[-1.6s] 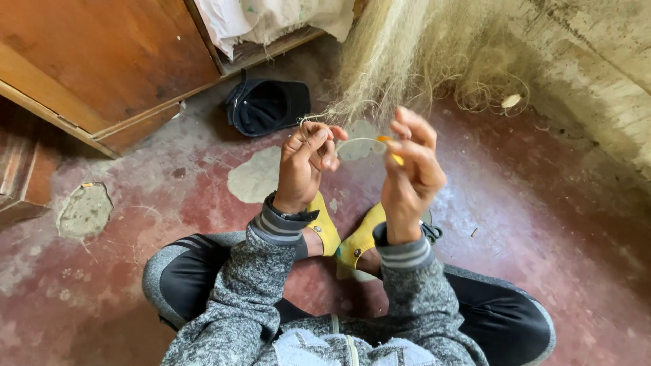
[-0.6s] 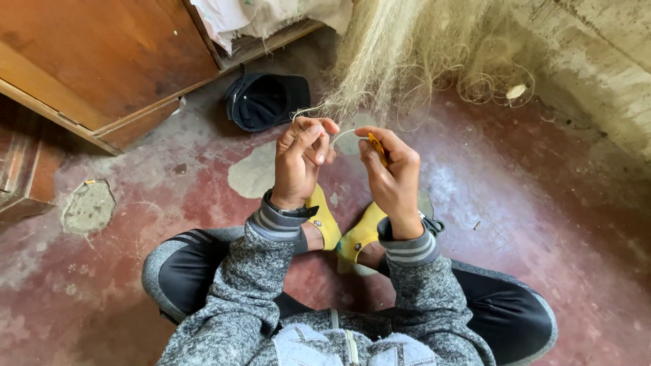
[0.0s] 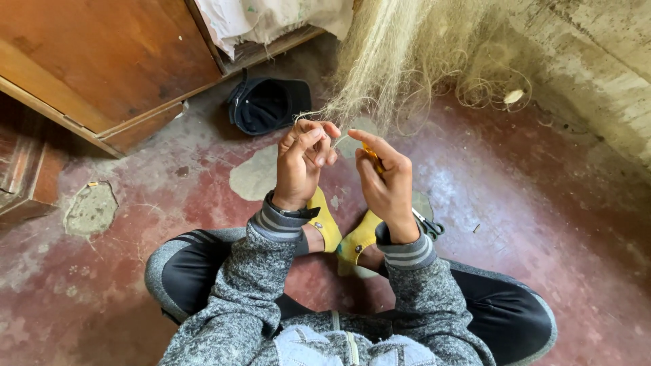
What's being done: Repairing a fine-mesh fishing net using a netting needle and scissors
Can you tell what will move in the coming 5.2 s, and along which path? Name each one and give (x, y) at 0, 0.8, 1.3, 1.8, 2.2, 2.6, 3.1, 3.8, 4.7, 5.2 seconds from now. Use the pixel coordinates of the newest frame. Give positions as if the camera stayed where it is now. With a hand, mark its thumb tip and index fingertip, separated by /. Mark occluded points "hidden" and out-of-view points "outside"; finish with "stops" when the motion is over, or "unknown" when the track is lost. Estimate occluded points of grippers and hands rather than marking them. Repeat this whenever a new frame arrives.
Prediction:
orange netting needle: (374, 159) (402, 154) (407, 140) (401, 142) (392, 145) (385, 161) (366, 132) (362, 85) (350, 84) (350, 86)
pale fine-mesh fishing net: (376, 59) (394, 53) (389, 54) (387, 56) (387, 53) (393, 52) (376, 51) (369, 42) stops
left hand: (320, 131)/(322, 139) (357, 99)/(357, 101) (349, 102)/(351, 106) (343, 107)/(349, 100) (336, 102)/(341, 92) (353, 113)/(353, 89) (335, 96)/(334, 90) (314, 88)/(320, 90) (319, 90)/(326, 93) (320, 95)/(329, 90)
right hand: (360, 156)/(348, 135) (387, 149)/(376, 135) (391, 137)/(382, 134) (386, 141)/(379, 134) (384, 150)/(373, 135) (372, 154)/(361, 138) (366, 139)/(351, 127) (345, 79)/(343, 76) (340, 84)/(341, 81) (342, 85)/(341, 84)

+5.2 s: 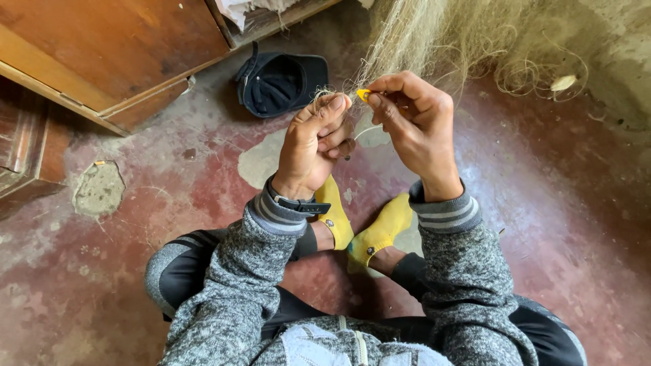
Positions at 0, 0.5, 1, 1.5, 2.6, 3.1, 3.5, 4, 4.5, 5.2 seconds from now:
orange netting needle: (378, 98) (380, 98) (378, 105) (375, 110) (482, 82) (469, 81) (432, 115) (427, 147) (412, 103) (394, 177)
pale fine-mesh fishing net: (405, 41) (407, 41) (410, 40) (415, 39) (410, 42) (414, 48) (412, 50) (410, 50) (409, 50) (412, 55)
left hand: (340, 103)/(351, 98) (343, 104)/(352, 99) (344, 108)/(349, 113) (347, 113)/(350, 119) (353, 110)/(355, 113) (344, 107)/(351, 116) (355, 111)/(356, 109) (353, 113)/(354, 112) (353, 113)/(355, 111) (373, 115)/(368, 116)
right hand: (369, 96)/(368, 93) (370, 96)/(370, 91) (363, 103)/(378, 82) (366, 109)/(365, 79) (503, 83)/(511, 65) (463, 76)/(457, 85) (416, 115)/(418, 100) (401, 142)/(394, 139) (404, 88)/(398, 87) (380, 170)/(361, 160)

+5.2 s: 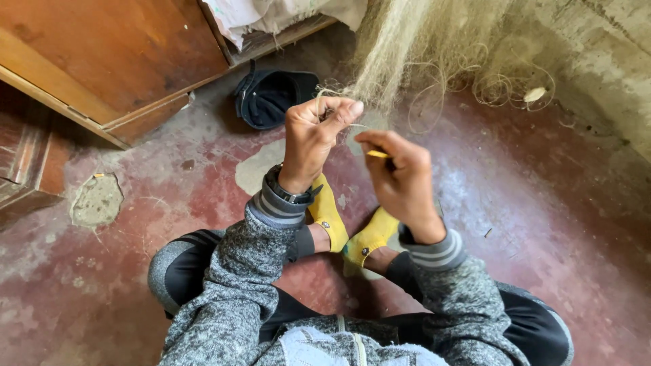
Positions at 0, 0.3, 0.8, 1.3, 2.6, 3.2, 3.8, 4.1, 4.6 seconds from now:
orange netting needle: (382, 156) (374, 165) (404, 131) (404, 144) (444, 160) (468, 163) (421, 156) (424, 161) (459, 169)
pale fine-mesh fishing net: (393, 51) (395, 51) (393, 50) (395, 55) (420, 133) (461, 101) (409, 67) (405, 58) (435, 62)
left hand: (361, 103)/(358, 105) (356, 108)/(355, 110) (336, 95)/(346, 95) (320, 101)/(330, 92) (361, 135)/(380, 123) (408, 123)/(405, 122) (368, 117)/(370, 117) (356, 109)/(361, 107) (376, 112)/(381, 116)
right hand: (370, 151)/(353, 141) (365, 154)/(348, 147) (389, 120)/(379, 105) (381, 134)/(385, 129) (419, 151)/(427, 145) (447, 150)/(454, 142) (400, 141)/(418, 126) (404, 141)/(423, 126) (448, 146)/(454, 130)

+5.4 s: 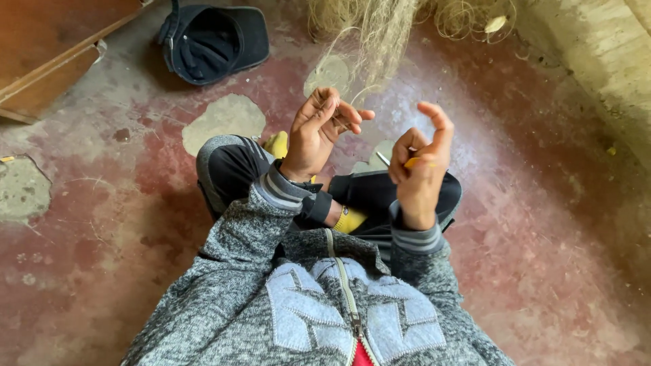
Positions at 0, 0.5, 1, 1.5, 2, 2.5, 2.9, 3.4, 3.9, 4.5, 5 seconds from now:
orange netting needle: (414, 163) (421, 123) (440, 121) (378, 112) (370, 110) (338, 119) (397, 111) (330, 103) (352, 86) (369, 73) (359, 88)
pale fine-mesh fishing net: (382, 30) (374, 29) (378, 24) (373, 22) (369, 22) (378, 22) (373, 26) outside (357, 18) (362, 23) (357, 32)
left hand: (332, 99)/(334, 104) (317, 100)/(322, 104) (320, 105)/(325, 109) (316, 105)/(321, 110) (314, 108)/(318, 111) (318, 112)/(320, 111) (328, 111)/(327, 108) (343, 112)/(341, 89) (315, 91)/(321, 93) (323, 90)/(325, 96) (325, 88)/(327, 95)
right hand: (431, 158)/(422, 108) (433, 108)/(419, 84) (453, 109)/(442, 102) (388, 107)/(377, 106) (367, 103)/(361, 101) (345, 117)/(341, 108) (416, 111)/(407, 104) (344, 82)/(343, 75) (375, 63)/(352, 74) (382, 67)/(372, 68) (369, 78)/(355, 83)

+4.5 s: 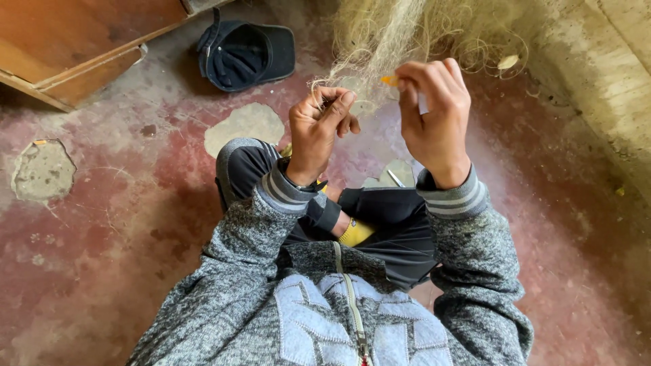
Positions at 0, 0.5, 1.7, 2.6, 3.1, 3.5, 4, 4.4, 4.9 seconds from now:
orange netting needle: (395, 81) (384, 95) (391, 105) (493, 140) (389, 143) (392, 152) (398, 154) (398, 161) (400, 155)
pale fine-mesh fishing net: (392, 39) (387, 46) (391, 49) (391, 52) (385, 53) (377, 54) (378, 56) (383, 58) (382, 59)
left hand: (350, 96)/(351, 101) (353, 94)/(353, 100) (358, 100)/(358, 105) (344, 98)/(350, 95) (329, 103)/(344, 95) (339, 110)/(346, 97) (358, 122)/(348, 100) (367, 122)/(366, 118) (362, 120)/(361, 116)
right hand: (407, 76)/(398, 77) (394, 87)/(380, 91) (391, 100)/(384, 100) (499, 143)/(520, 133) (378, 145)/(380, 131) (376, 149)/(369, 143) (380, 155)/(376, 155) (379, 159)/(373, 157) (382, 153)/(374, 149)

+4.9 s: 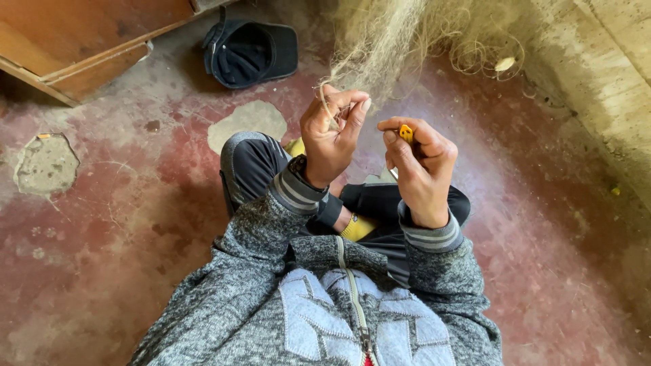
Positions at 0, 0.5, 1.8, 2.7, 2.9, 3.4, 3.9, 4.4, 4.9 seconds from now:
orange netting needle: (407, 134) (399, 134) (376, 94) (353, 178) (335, 185) (396, 105) (382, 105) (363, 106) (396, 117)
left hand: (370, 101)/(369, 96) (364, 100)/(362, 96) (338, 83)/(345, 83) (313, 78)/(334, 94) (345, 93)/(336, 90) (344, 100)/(345, 92) (339, 96)/(338, 87) (354, 107)/(354, 96) (339, 92)/(338, 87)
right hand: (389, 132)/(381, 129) (403, 134)/(395, 137) (385, 88)/(376, 93) (348, 178)/(340, 176) (327, 188)/(324, 182) (394, 99)/(386, 94) (378, 103)/(373, 96) (365, 105)/(366, 100) (400, 127)/(398, 122)

